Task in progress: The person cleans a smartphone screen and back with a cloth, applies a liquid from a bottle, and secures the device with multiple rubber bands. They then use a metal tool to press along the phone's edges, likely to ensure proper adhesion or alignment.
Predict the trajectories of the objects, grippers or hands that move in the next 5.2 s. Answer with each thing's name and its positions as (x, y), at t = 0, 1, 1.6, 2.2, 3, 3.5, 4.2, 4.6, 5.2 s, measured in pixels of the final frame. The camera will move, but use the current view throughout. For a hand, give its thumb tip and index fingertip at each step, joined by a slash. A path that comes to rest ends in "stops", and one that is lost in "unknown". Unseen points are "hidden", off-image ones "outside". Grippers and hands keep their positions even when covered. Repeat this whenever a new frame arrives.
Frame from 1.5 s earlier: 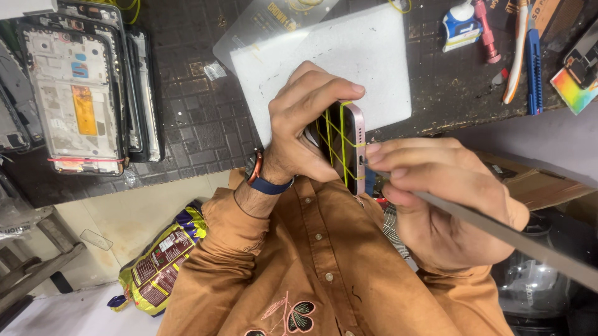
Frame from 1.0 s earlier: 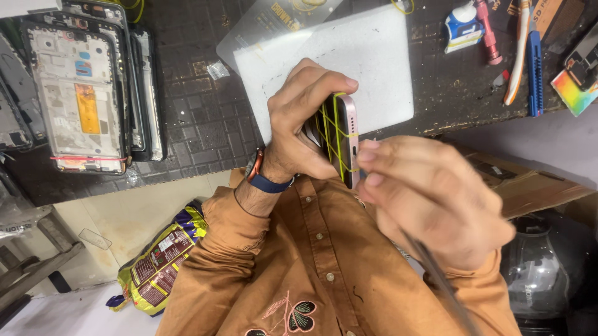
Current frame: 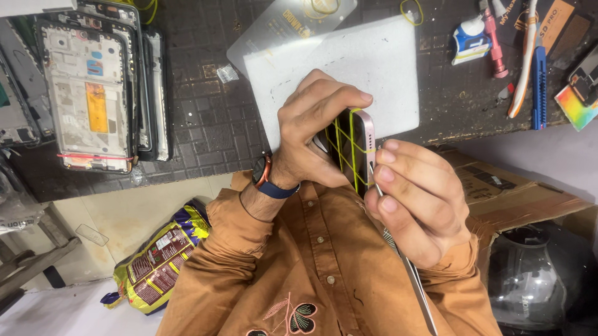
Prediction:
pink smartphone wrapped in yellow rubber bands: (352, 149) (355, 148) (361, 150) (360, 149) (357, 141) (366, 142) (281, 58) (216, 52) (392, 149)
metal tweezers: (405, 259) (516, 133) (496, 243) (484, 261) (424, 236) (489, 146) (464, 112) (462, 109) (473, 118)
left hand: (378, 150)/(367, 96) (375, 149)/(364, 92) (378, 149)/(373, 92) (379, 148)/(375, 91) (377, 145)/(369, 83) (391, 149)/(386, 76) (316, 67)/(314, 45) (301, 57)/(308, 59) (395, 162)/(447, 95)
right hand: (363, 191)/(386, 200) (467, 135)/(482, 120) (425, 193)/(453, 190) (406, 192)/(427, 187) (376, 182)/(411, 193) (465, 137)/(468, 125) (444, 100)/(443, 89) (444, 99)/(445, 90) (455, 102)/(441, 90)

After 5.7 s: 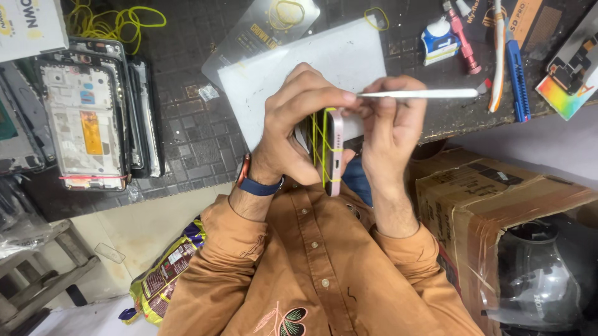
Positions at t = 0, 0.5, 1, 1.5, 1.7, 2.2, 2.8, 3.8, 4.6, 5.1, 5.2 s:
pink smartphone wrapped in yellow rubber bands: (325, 149) (319, 147) (325, 147) (326, 147) (321, 142) (320, 142) (321, 144) (320, 141) (322, 141) (328, 143) (326, 137)
metal tweezers: (418, 94) (454, 202) (439, 224) (425, 241) (376, 251) (356, 245) (353, 228) (385, 243) (375, 225) (421, 101) (420, 95)
left hand: (351, 151)/(347, 98) (345, 158)/(343, 92) (352, 144)/(347, 90) (346, 145)/(345, 96) (342, 128)/(340, 91) (342, 138)/(336, 94) (342, 134)/(333, 92) (343, 132)/(333, 89) (345, 138)/(333, 89) (349, 148)/(347, 83) (336, 147)/(347, 80)
right hand: (390, 94)/(390, 86) (399, 183)/(416, 168) (370, 185)/(390, 176) (343, 179)/(341, 164) (338, 181)/(345, 178) (331, 178)/(343, 184) (326, 177)/(344, 192) (335, 170)/(341, 165) (342, 174)/(370, 185) (382, 79)/(393, 80) (386, 75)/(396, 77)

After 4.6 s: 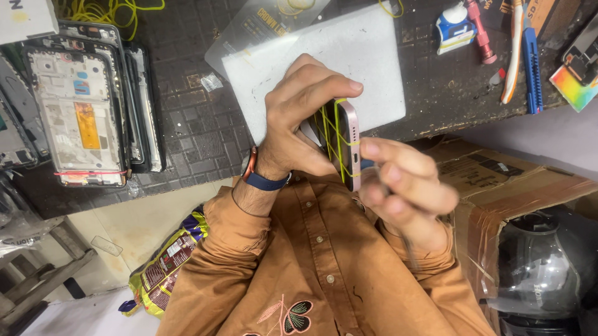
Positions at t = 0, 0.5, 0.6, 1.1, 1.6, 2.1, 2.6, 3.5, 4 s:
pink smartphone wrapped in yellow rubber bands: (339, 141) (350, 146) (349, 140) (235, 57) (227, 68) (350, 105) (322, 127) (338, 138) (336, 136)
metal tweezers: (404, 238) (443, 99) (441, 92) (447, 97) (445, 105) (439, 106) (429, 98) (486, 167) (465, 221)
left hand: (363, 138)/(356, 86) (370, 150)/(378, 82) (357, 149)/(380, 80) (301, 77)/(299, 46) (300, 64)/(293, 41) (341, 125)/(362, 47) (353, 131)/(347, 55) (358, 140)/(367, 77) (364, 133)/(364, 77)
right hand: (366, 181)/(399, 196) (403, 74)/(413, 75) (407, 70)/(416, 72) (413, 78)/(421, 74) (413, 75)/(422, 71) (413, 83)/(413, 77) (402, 86)/(409, 78) (424, 143)/(439, 128) (393, 177)/(412, 169)

